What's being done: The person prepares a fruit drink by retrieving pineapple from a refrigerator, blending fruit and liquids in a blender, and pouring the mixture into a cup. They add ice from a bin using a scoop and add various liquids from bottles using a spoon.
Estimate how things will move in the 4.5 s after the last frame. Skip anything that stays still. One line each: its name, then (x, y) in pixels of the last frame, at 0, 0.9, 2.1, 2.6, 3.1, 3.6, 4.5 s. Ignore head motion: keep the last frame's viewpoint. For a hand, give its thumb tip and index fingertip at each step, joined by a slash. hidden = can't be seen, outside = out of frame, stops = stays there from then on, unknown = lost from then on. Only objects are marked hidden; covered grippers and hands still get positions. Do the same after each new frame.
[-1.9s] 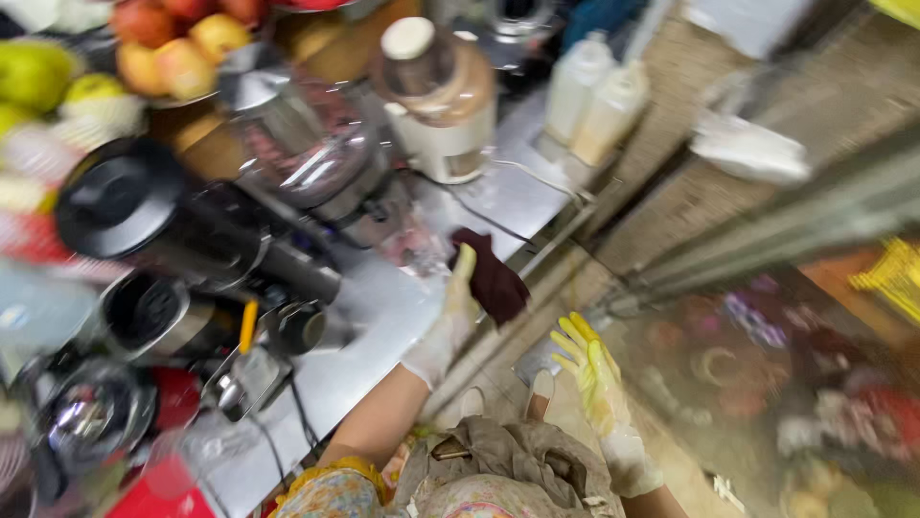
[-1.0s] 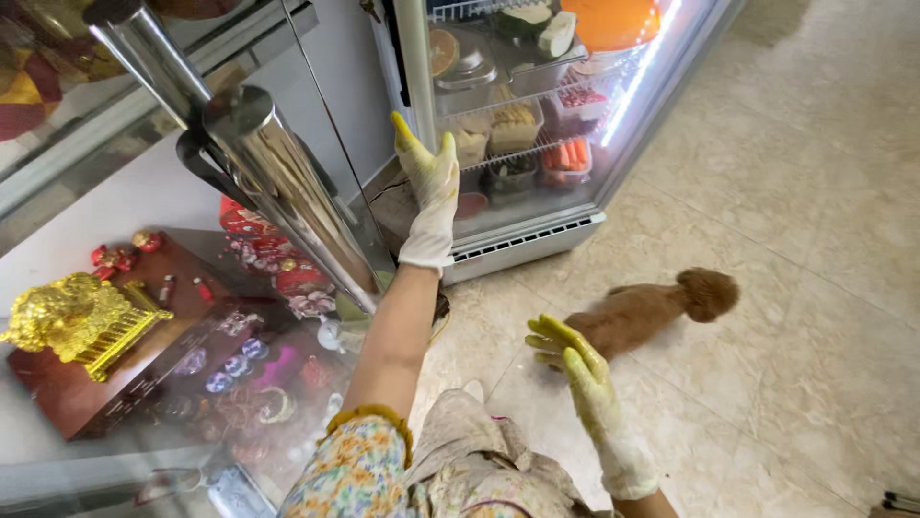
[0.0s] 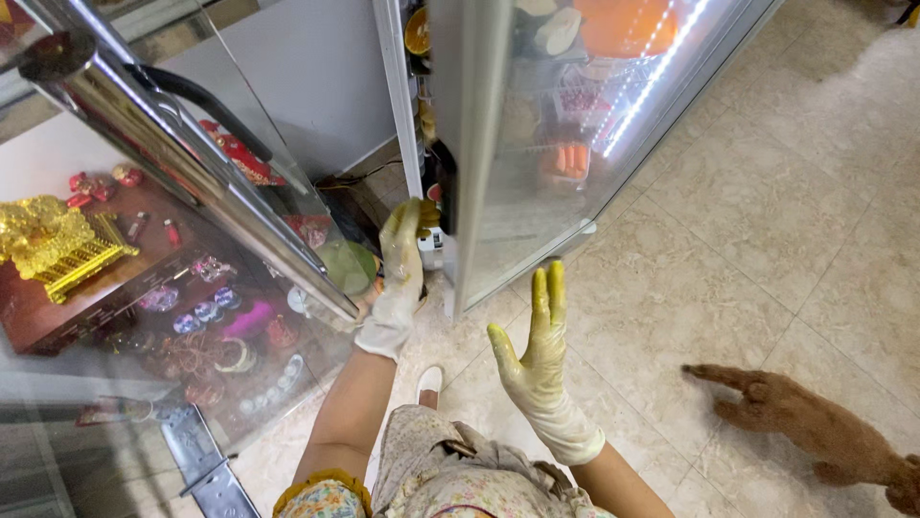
glass refrigerator door: (568, 129) (740, 139) (767, 210) hidden hidden hidden hidden
clear tub of pineapple slices: (511, 120) (511, 120) (528, 267) (377, 478) outside outside outside
left hand: (414, 207)/(423, 203) (510, 131)/(508, 147) (516, 331)/(525, 327) outside/(391, 496) outside outside outside
right hand: (495, 325)/(542, 274) (595, 252)/(613, 229) (632, 388)/(620, 356) (513, 398)/(489, 375) outside outside outside

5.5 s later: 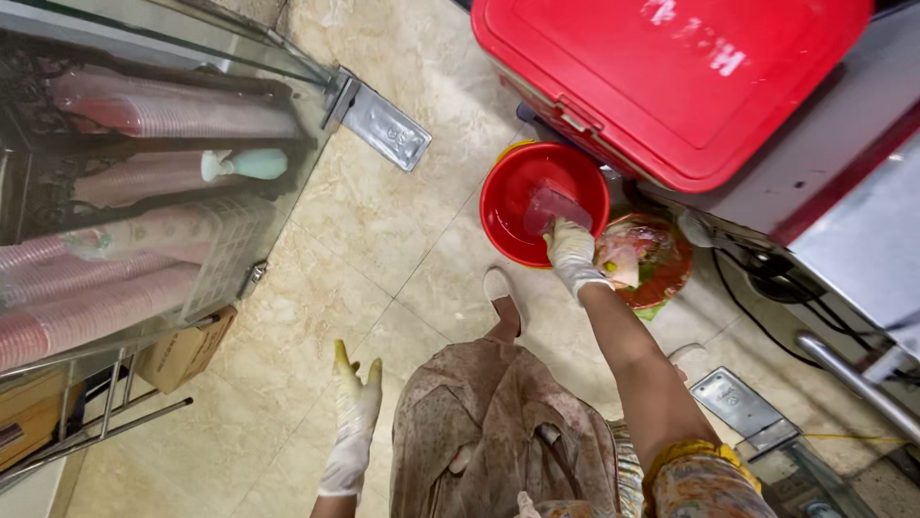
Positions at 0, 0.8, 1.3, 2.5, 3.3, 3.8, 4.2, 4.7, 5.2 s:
clear round measuring cup: (553, 213) (538, 217) outside outside outside outside outside outside hidden
left hand: (381, 361)/(338, 338) (442, 358)/(389, 315) (809, 494)/(811, 449) outside outside outside outside unknown
right hand: (542, 233)/(558, 224) (545, 253)/(552, 245) outside outside outside outside outside outside unknown

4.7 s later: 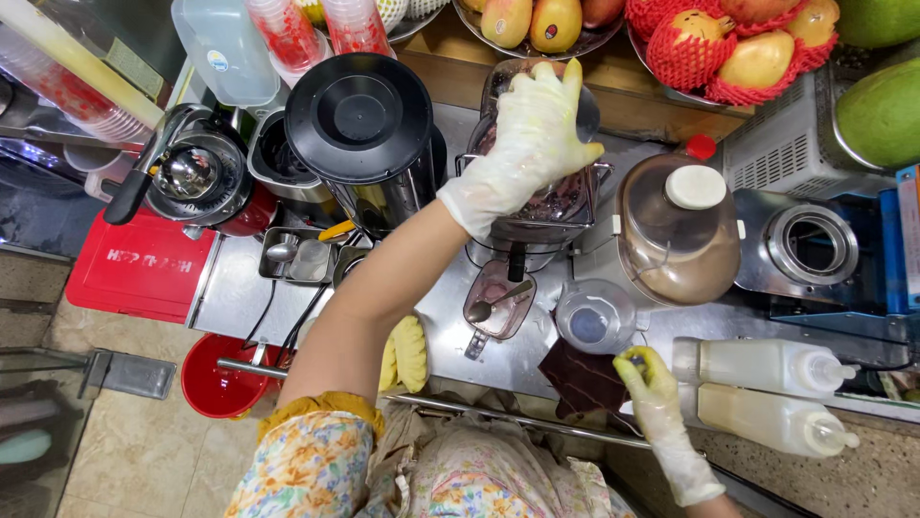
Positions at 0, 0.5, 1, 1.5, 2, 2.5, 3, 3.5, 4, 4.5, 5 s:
clear round measuring cup: (595, 317) (671, 169) (643, 123) (639, 102) (630, 106) (257, 321) (211, 263) (199, 282) stops
black juicer pusher with steel cap: (553, 109) (530, 226) (511, 318) (517, 311) (502, 306) (501, 302) (501, 302) (571, 336) (536, 354) (554, 350) (565, 354)
right hand: (618, 364)/(623, 358) (739, 199)/(745, 200) (669, 80)/(707, 63) (590, 48)/(604, 32) (715, 131)/(710, 116) (347, 362)/(343, 327) (442, 311)/(478, 259) (590, 355)/(647, 341) (560, 359)/(532, 373) (571, 361)/(564, 366) (601, 401)/(605, 395)

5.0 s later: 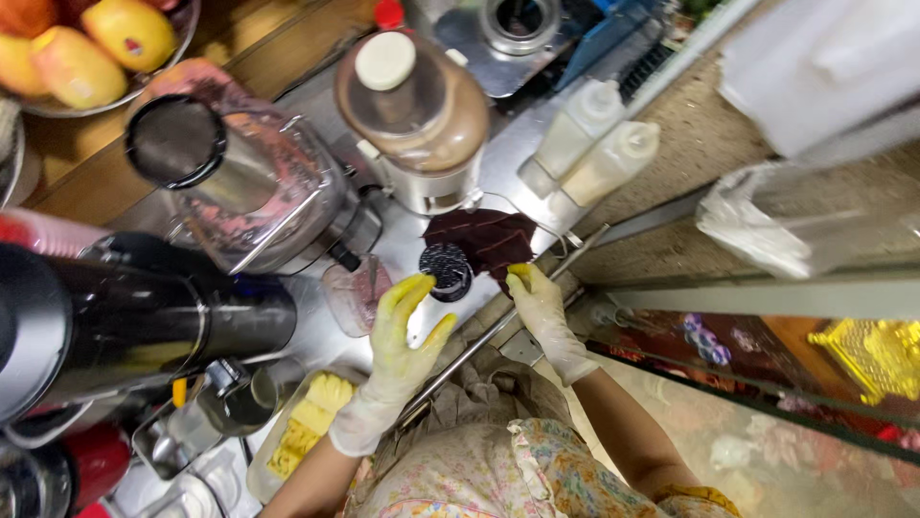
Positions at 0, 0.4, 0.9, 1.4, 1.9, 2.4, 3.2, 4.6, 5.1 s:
left hand: (449, 317)/(427, 283) (786, 221)/(831, 211) (788, 224)/(782, 224) (720, 149)/(705, 157) (363, 348)/(361, 341) (288, 467)/(302, 445) outside outside outside
right hand: (511, 278)/(510, 270) (546, 300)/(548, 289) (570, 296)/(562, 291) (584, 274)/(615, 243) (460, 263)/(460, 242) (322, 398)/(334, 389) outside outside outside

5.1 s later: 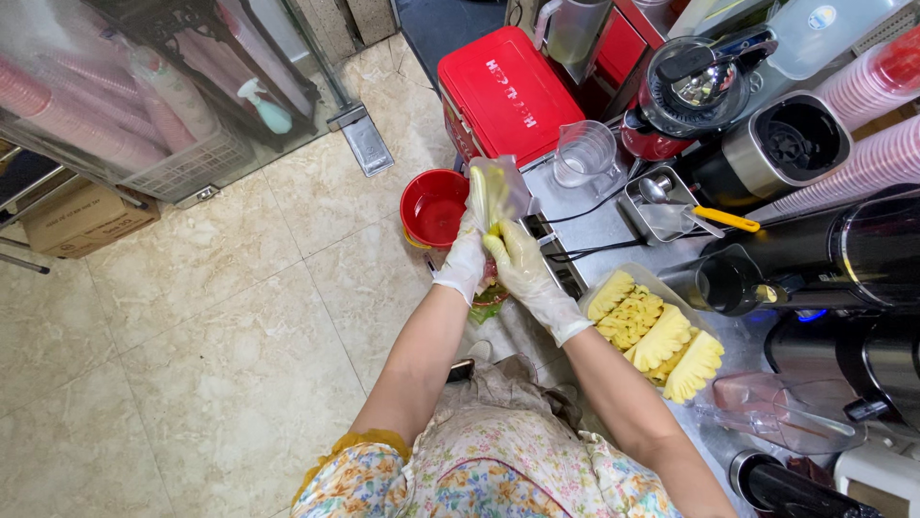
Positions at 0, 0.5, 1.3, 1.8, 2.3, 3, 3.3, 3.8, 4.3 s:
steel juicer with clear lid: (855, 360) (855, 360) (855, 360) (855, 360) (859, 358) (863, 357) (886, 364) (869, 388) (878, 389)
left hand: (478, 170)/(504, 170) (493, 145)/(557, 143) (620, 182)/(619, 156) (831, 271)/(851, 274) unknown
right hand: (488, 238)/(494, 238) (470, 257)/(475, 259) (524, 250)/(531, 247) (603, 340)/(611, 333) (812, 409)/(862, 441) (759, 428)/(770, 431) (773, 441)/(791, 446) (758, 455)/(765, 459) (771, 451)/(766, 456)

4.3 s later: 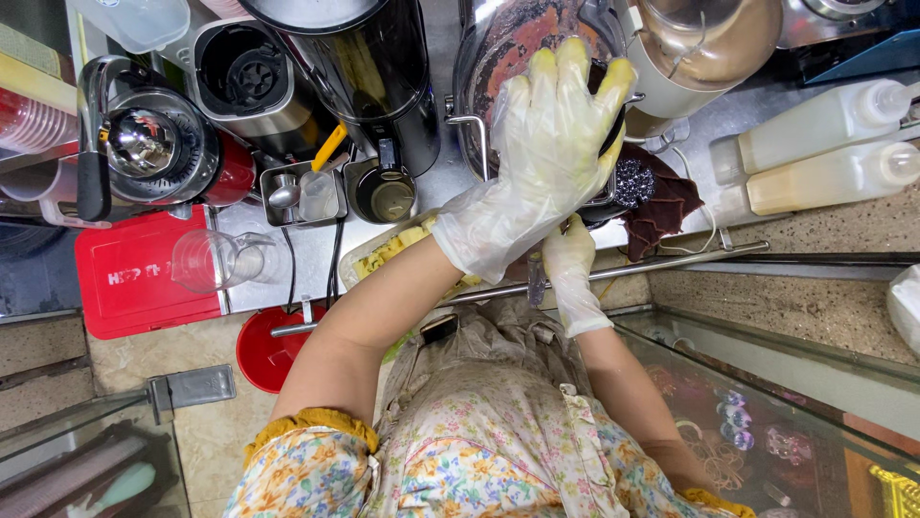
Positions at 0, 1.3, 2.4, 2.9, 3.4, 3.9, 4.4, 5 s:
clear squarish juice jug: (533, 268) (533, 268) (523, 172) (485, 322) (335, 400) (347, 367) (329, 371) (224, 423)
metal spoon: hidden (539, 174) (543, 174) (369, 184) (311, 174) (344, 164) (321, 157) (295, 183)
steel juicer with clear lid: (535, 83) (527, 23) (523, 7) stops
left hand: (617, 121)/(625, 62) outside (531, 245)/(548, 216) (440, 422)/(445, 399) (324, 425)/(328, 417) (348, 361)/(345, 367) (362, 345)/(358, 356) (210, 408)/(216, 422)
right hand: (549, 216)/(558, 213) (547, 192)/(555, 173) (566, 177)/(567, 173) (425, 174)/(416, 169) (337, 159)/(350, 142) (393, 174)/(397, 177) (352, 157)/(351, 135) (279, 242)/(257, 221)

